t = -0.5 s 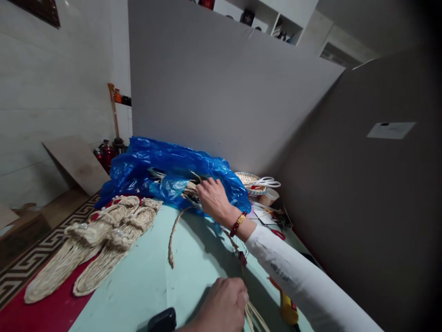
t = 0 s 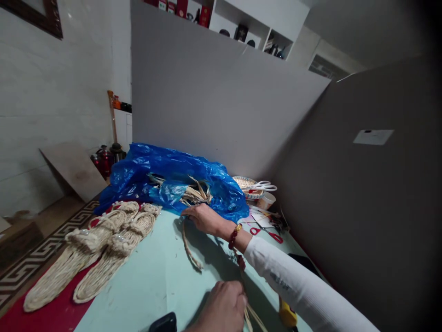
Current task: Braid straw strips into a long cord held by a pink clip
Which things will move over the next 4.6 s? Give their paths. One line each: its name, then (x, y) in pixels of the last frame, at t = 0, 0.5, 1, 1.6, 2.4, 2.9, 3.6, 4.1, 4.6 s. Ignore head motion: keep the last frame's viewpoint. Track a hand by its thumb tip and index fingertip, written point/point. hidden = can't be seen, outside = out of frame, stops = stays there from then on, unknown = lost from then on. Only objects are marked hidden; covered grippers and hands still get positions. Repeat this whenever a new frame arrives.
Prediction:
braided straw cord: (185, 219) (188, 215) (207, 218) (219, 224) (228, 229) (228, 233) (227, 235) (229, 235) (233, 236)
long straw strip: hidden hidden (212, 200) (278, 286) outside outside outside outside outside
short curled straw scrap: hidden hidden hidden hidden hidden hidden hidden (325, 239) (307, 285)
left hand: (240, 296)/(248, 310) (239, 296)/(245, 306) (239, 294)/(243, 312) (252, 290)/(237, 303) (254, 289)/(246, 318) (262, 296)/(250, 318) (254, 293)/(246, 315) (256, 293)/(244, 312) (266, 302)/(246, 310)
right hand: (190, 216)/(185, 215) (187, 207)/(189, 201) (218, 200)/(220, 206) (298, 289)/(297, 298) outside outside outside (349, 265)/(343, 254) (296, 324)/(278, 304)

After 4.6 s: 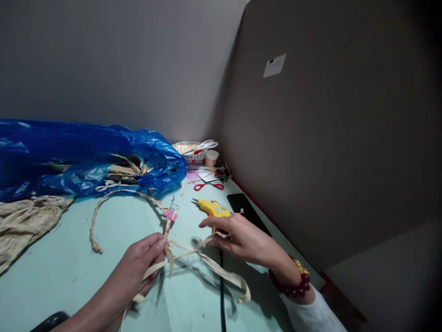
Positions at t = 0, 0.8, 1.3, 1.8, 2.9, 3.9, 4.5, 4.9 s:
long straw strip: (218, 269) (207, 271) hidden hidden hidden hidden hidden hidden
left hand: (179, 239)/(165, 252) (180, 240)/(167, 253) (176, 238)/(167, 256) (178, 239)/(171, 261) (177, 240)/(164, 264) (177, 241)/(169, 259) (176, 242)/(164, 261) (174, 243)/(168, 263)
right hand: (208, 243)/(198, 235) (197, 213)/(199, 227) (177, 242)/(182, 256) (181, 245)/(189, 255) (185, 244)/(190, 254) (160, 287)/(160, 285) (170, 254)/(170, 263) (179, 252)/(175, 266)

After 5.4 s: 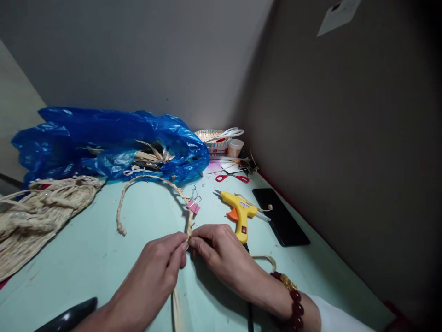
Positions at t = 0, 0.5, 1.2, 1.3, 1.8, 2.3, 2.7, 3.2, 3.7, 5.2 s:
braided straw cord: (167, 182) (170, 185) (169, 186) (169, 187) (171, 187) (171, 187) (171, 187) (170, 188) (173, 189) (173, 191)
left hand: (189, 240)/(187, 263) (183, 249)/(186, 263) (192, 276)/(200, 258) (190, 261)/(193, 259) (200, 238)/(193, 243) (195, 244)/(187, 260) (198, 242)/(192, 258) (197, 245)/(193, 255) (196, 246)/(194, 251) (191, 297)/(201, 276)
right hand: (195, 239)/(190, 257) (196, 242)/(210, 257) (192, 241)/(207, 256) (193, 238)/(199, 257) (197, 244)/(191, 263) (205, 261)/(205, 266) (197, 274)/(189, 271) outside/(185, 314) (192, 244)/(191, 246) (192, 252)/(199, 269)

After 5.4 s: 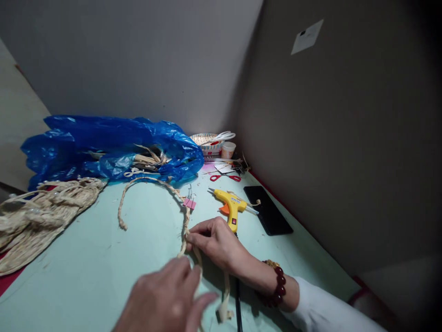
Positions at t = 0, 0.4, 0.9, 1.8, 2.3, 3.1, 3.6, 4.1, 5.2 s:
right hand: (189, 238)/(187, 252) (193, 234)/(189, 249) (200, 238)/(202, 249) (190, 267)/(182, 266) (186, 241)/(184, 244) (188, 238)/(186, 247) (186, 242)/(191, 256) (187, 240)/(181, 255) (191, 274)/(179, 262)

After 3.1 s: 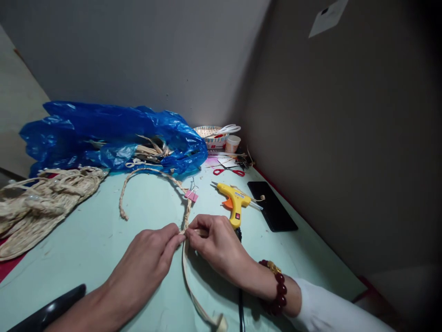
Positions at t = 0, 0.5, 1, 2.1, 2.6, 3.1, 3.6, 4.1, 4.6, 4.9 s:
left hand: (183, 234)/(176, 255) (183, 262)/(192, 264) (196, 236)/(196, 239) (193, 230)/(180, 250) (191, 235)/(184, 250) (190, 241)/(179, 261) (181, 272)/(193, 271) (187, 239)/(179, 257) (198, 239)/(188, 245) (189, 240)/(176, 257)
right hand: (190, 231)/(188, 240) (189, 235)/(193, 249) (190, 233)/(183, 248) (192, 267)/(181, 255) (186, 240)/(183, 242) (190, 234)/(192, 249) (194, 238)/(195, 253) (191, 238)/(185, 249) (195, 240)/(189, 253) (199, 244)/(206, 258)

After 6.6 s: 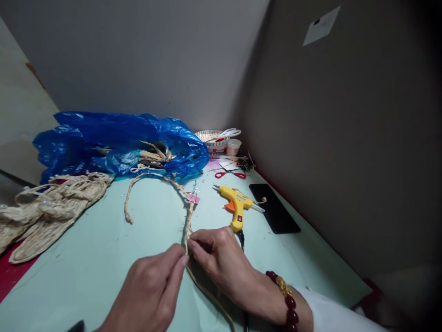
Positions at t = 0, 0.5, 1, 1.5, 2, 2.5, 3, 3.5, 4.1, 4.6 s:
left hand: (187, 257)/(184, 282) (191, 272)/(195, 277) (193, 246)/(194, 256) (194, 243)/(182, 261) (196, 248)/(184, 261) (195, 248)/(191, 262) (187, 244)/(176, 269) (186, 260)/(187, 280) (183, 242)/(183, 259) (192, 247)/(187, 262)
right hand: (194, 244)/(209, 260) (191, 245)/(188, 263) (193, 246)/(195, 274) (200, 248)/(210, 269) (183, 304)/(185, 299) (187, 247)/(188, 262) (190, 246)/(190, 257) (192, 246)/(203, 271) (188, 248)/(187, 264) (193, 249)/(189, 263)

